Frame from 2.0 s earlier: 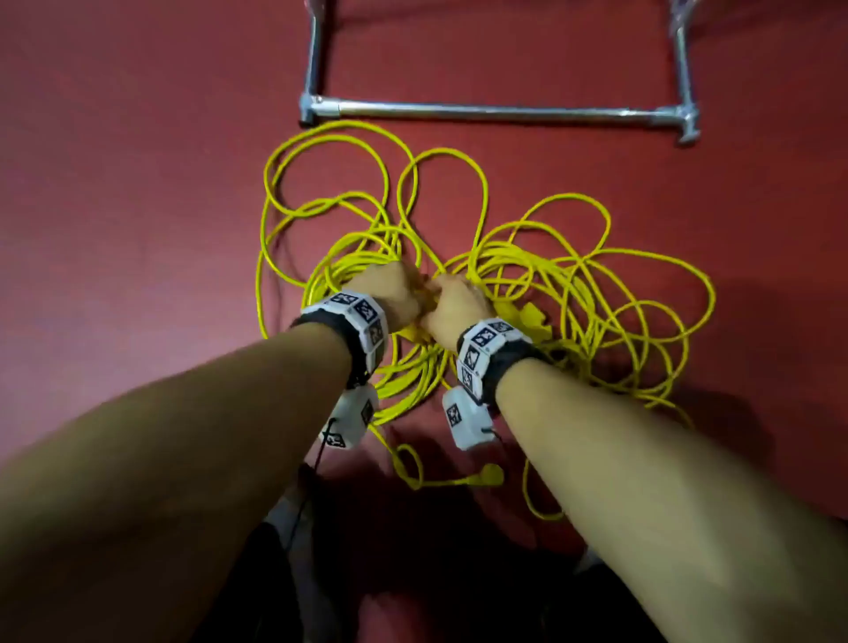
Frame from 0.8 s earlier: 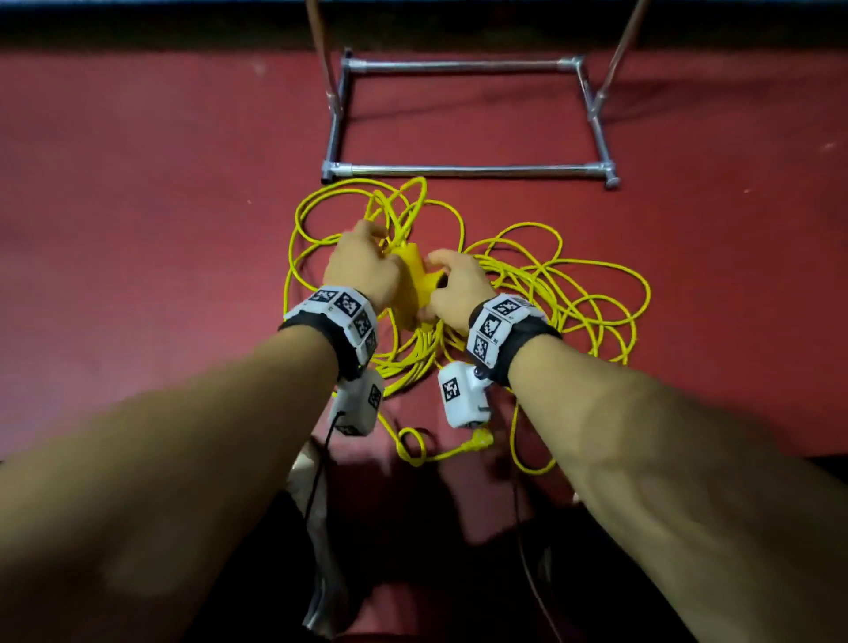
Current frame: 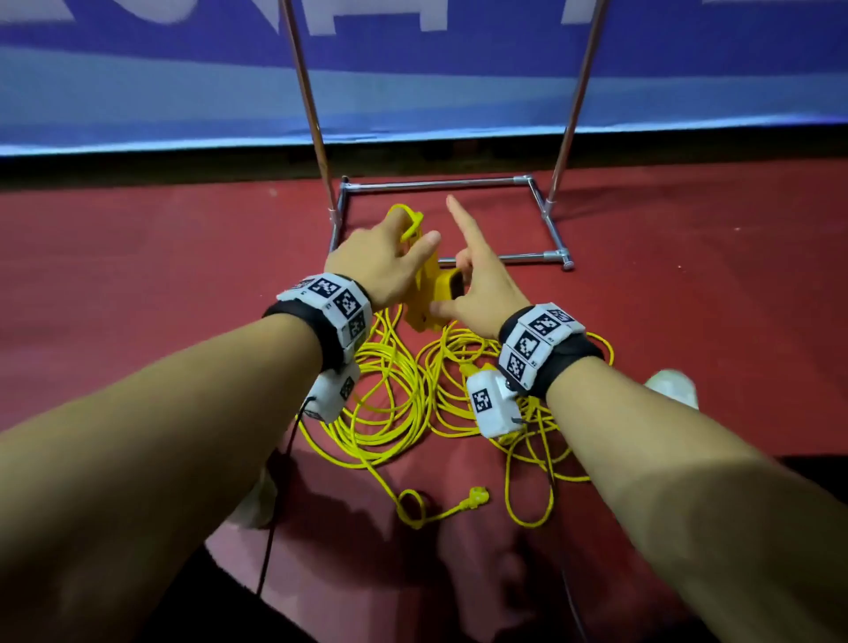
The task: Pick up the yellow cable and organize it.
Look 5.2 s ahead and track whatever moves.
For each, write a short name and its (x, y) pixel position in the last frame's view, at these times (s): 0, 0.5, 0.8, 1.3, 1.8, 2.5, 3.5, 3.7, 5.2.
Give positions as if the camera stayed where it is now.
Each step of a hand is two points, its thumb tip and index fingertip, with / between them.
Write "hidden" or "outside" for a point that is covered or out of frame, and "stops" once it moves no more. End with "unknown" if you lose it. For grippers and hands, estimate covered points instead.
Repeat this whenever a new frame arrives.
yellow extension cable with socket block: (417, 345) (409, 361) (422, 366) (414, 353) (409, 353) (405, 380) (416, 378) (418, 373) (428, 362)
left hand: (436, 230)/(410, 238) (413, 285)/(390, 276) (433, 297)/(430, 304) (430, 307)/(388, 301) (370, 271)/(371, 305) (389, 434)/(361, 408) (424, 431)/(418, 400) (440, 417)/(429, 406) (429, 372)/(426, 375)
right hand: (435, 307)/(454, 204) (423, 337)/(408, 271) (423, 323)/(413, 298) (419, 330)/(429, 312) (454, 371)/(448, 344) (441, 456)/(441, 447) (435, 413)/(437, 420) (443, 391)/(444, 395) (448, 367)/(451, 384)

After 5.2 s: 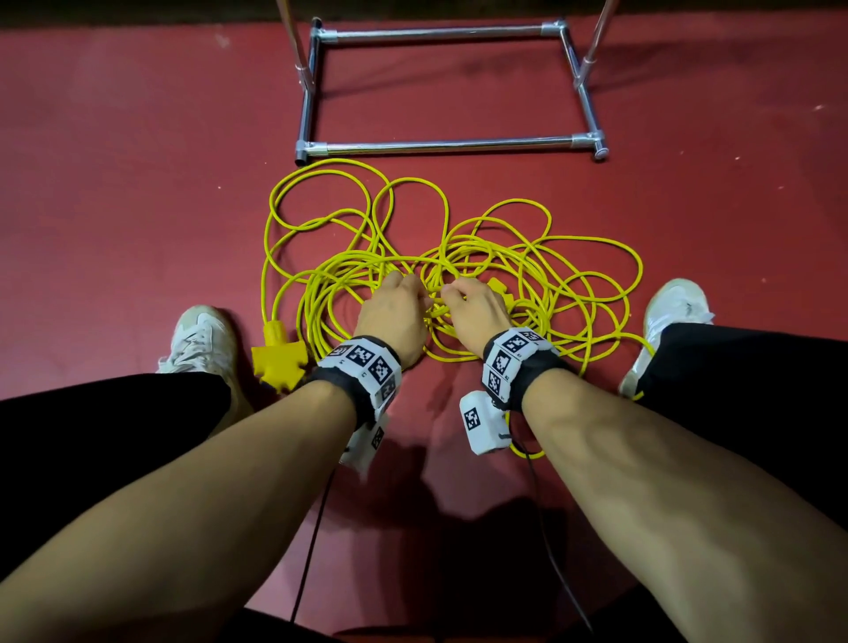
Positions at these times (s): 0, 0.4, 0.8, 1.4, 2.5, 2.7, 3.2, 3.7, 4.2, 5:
yellow extension cable with socket block: (424, 281) (424, 283) (421, 275) (417, 281) (411, 298) (407, 298) (396, 289) (396, 300) (381, 305) (369, 295)
left hand: (425, 295)/(421, 297) (419, 291)/(415, 297) (431, 289)/(422, 301) (437, 295)/(428, 311) (376, 324)/(385, 322) (381, 345)/(397, 359) (401, 322)/(400, 332) (340, 352)/(331, 350) (312, 353)/(265, 339) (333, 274)/(320, 311)
right hand: (448, 287)/(452, 307) (454, 285)/(458, 308) (448, 285)/(444, 301) (440, 288)/(432, 302) (475, 332)/(461, 324) (480, 305)/(460, 300) (403, 294)/(402, 299) (474, 258)/(467, 254) (450, 323)/(487, 291) (395, 305)/(408, 265)

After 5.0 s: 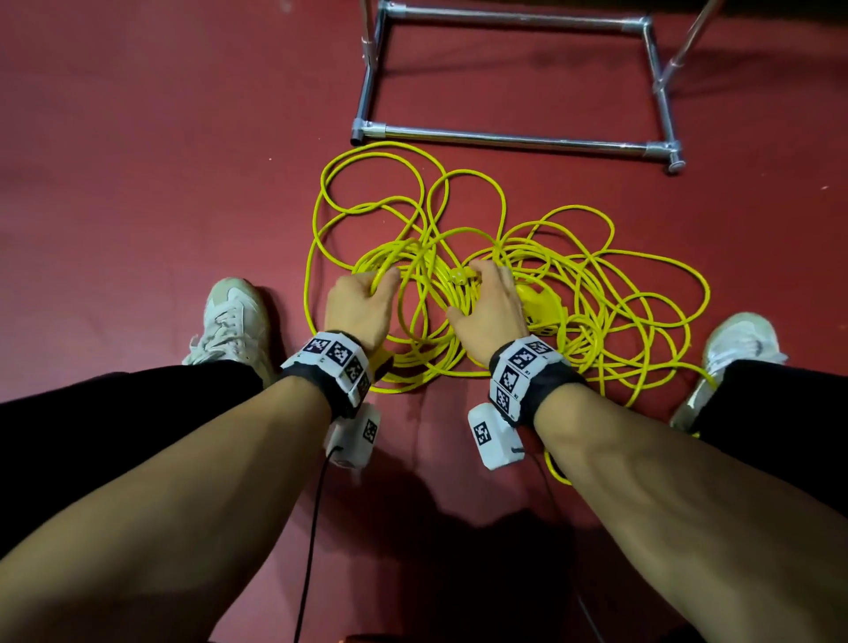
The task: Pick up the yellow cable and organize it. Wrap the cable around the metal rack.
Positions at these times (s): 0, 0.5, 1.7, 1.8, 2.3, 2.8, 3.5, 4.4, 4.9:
yellow extension cable with socket block: (427, 294) (460, 296) (479, 297) (469, 299) (476, 301) (478, 294) (476, 295) (486, 295) (484, 294)
left hand: (394, 268)/(377, 306) (420, 147)/(422, 210) (452, 121)/(443, 189) (431, 124)/(433, 183) (463, 196)/(464, 224) (455, 185)/(452, 233) (476, 201)/(472, 236) (474, 242)/(482, 260) (488, 246)/(482, 280)
right hand: (451, 308)/(469, 266) (505, 293)/(500, 302) (490, 290)/(494, 302) (496, 287)/(495, 304) (485, 236)/(503, 264) (493, 189)/(494, 236) (493, 210)/(506, 211) (507, 226)/(539, 237) (494, 233)/(522, 237)

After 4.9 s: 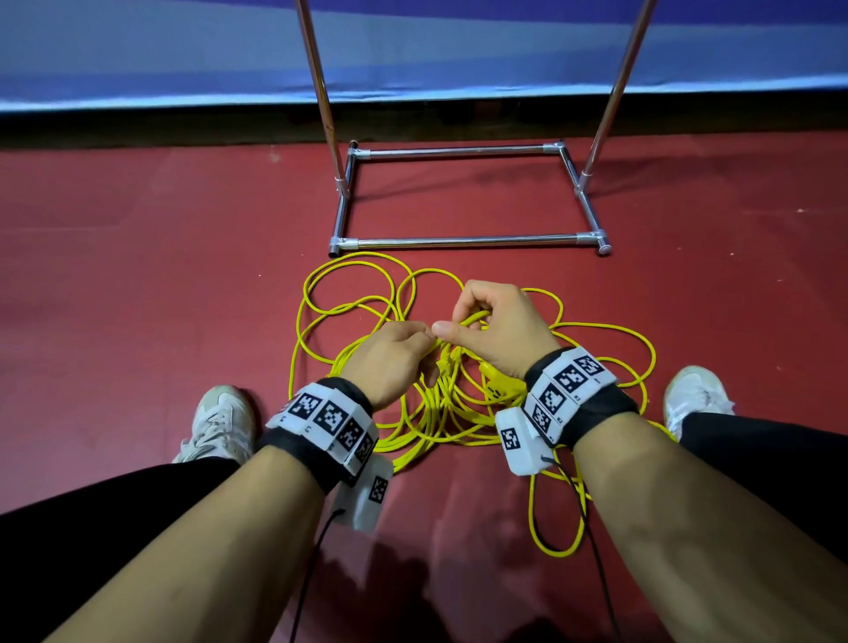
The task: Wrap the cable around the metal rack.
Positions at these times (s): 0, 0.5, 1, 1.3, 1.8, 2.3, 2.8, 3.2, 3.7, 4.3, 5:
yellow extension cable with socket block: (435, 374) (433, 372) (446, 367) (452, 356) (454, 387) (448, 369) (452, 358) (457, 362) (431, 377) (425, 385) (431, 380)
left hand: (433, 334)/(430, 363) (410, 295)/(423, 320) (434, 272)/(443, 303) (458, 176)/(453, 232) (452, 168)/(459, 216) (442, 165)/(459, 205) (421, 197)/(441, 223) (434, 238)/(451, 266) (381, 218)/(391, 252) (340, 210)/(362, 240) (386, 216)/(402, 257)
right hand: (435, 324)/(461, 324) (495, 297)/(480, 330) (490, 250)/(493, 277) (496, 188)/(483, 212) (565, 152)/(568, 198) (480, 155)/(513, 169) (501, 253)/(496, 291) (534, 210)/(533, 227) (476, 268)/(476, 292) (589, 188)/(553, 195) (502, 212)/(489, 235)

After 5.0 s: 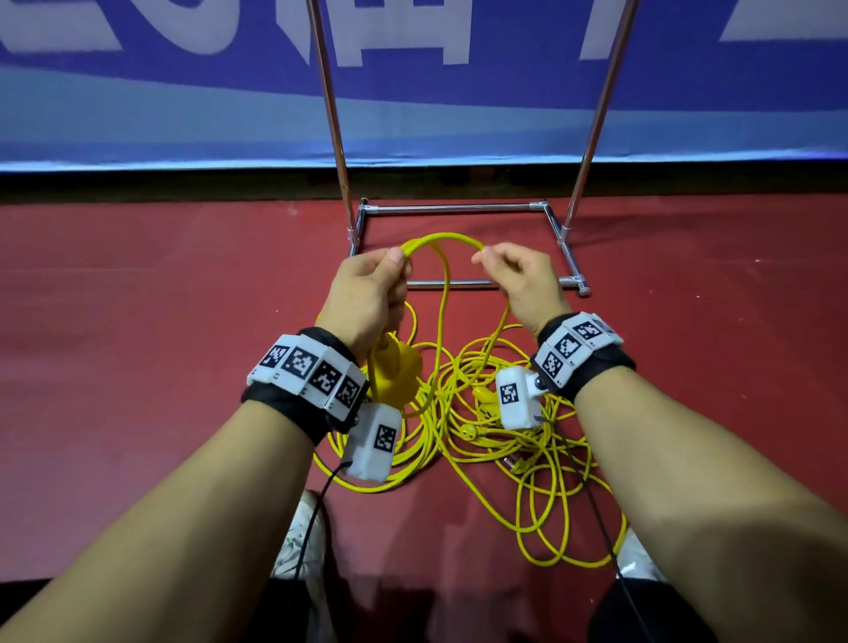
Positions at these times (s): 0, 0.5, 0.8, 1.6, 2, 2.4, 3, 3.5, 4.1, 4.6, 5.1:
yellow extension cable with socket block: (427, 378) (421, 376) (414, 374) (426, 379) (437, 391) (438, 393) (428, 389) (433, 395) (433, 397) (430, 383) (422, 386)
left hand: (395, 251)/(406, 279) (367, 220)/(379, 244) (378, 231)/(382, 253) (383, 238)/(394, 268) (418, 293)/(421, 312) (419, 288)/(418, 310) (402, 290)/(404, 308) (408, 289)/(408, 313) (421, 308)/(424, 328) (388, 266)/(392, 290) (384, 270)/(390, 290)
right hand: (482, 251)/(473, 269) (515, 270)/(483, 300) (431, 300)/(453, 307) (457, 291)/(449, 323) (478, 283)/(481, 301) (422, 288)/(442, 292) (491, 260)/(510, 302) (432, 286)/(449, 310) (458, 287)/(487, 312) (445, 323)/(464, 354) (489, 251)/(513, 297)

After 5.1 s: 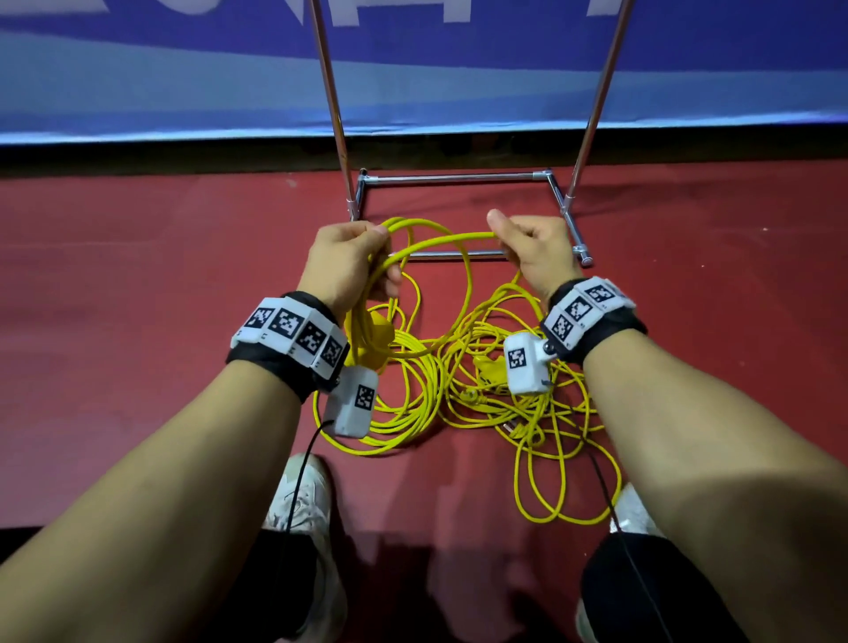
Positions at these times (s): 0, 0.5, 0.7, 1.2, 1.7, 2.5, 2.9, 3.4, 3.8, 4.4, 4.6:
left hand: (382, 232)/(388, 251) (399, 228)/(399, 259) (393, 221)/(397, 251) (381, 226)/(389, 255) (372, 219)/(381, 252) (365, 193)/(371, 223) (383, 201)/(385, 232) (350, 195)/(359, 229) (346, 203)/(355, 239) (386, 213)/(393, 243) (368, 206)/(376, 236)
right hand: (488, 211)/(513, 260) (431, 273)/(452, 260) (449, 321)/(471, 321) (482, 287)/(471, 298) (458, 230)/(460, 245) (425, 293)/(435, 299) (450, 293)/(469, 262) (469, 262)/(498, 294) (539, 185)/(526, 179) (442, 283)/(447, 280) (461, 273)/(462, 293)

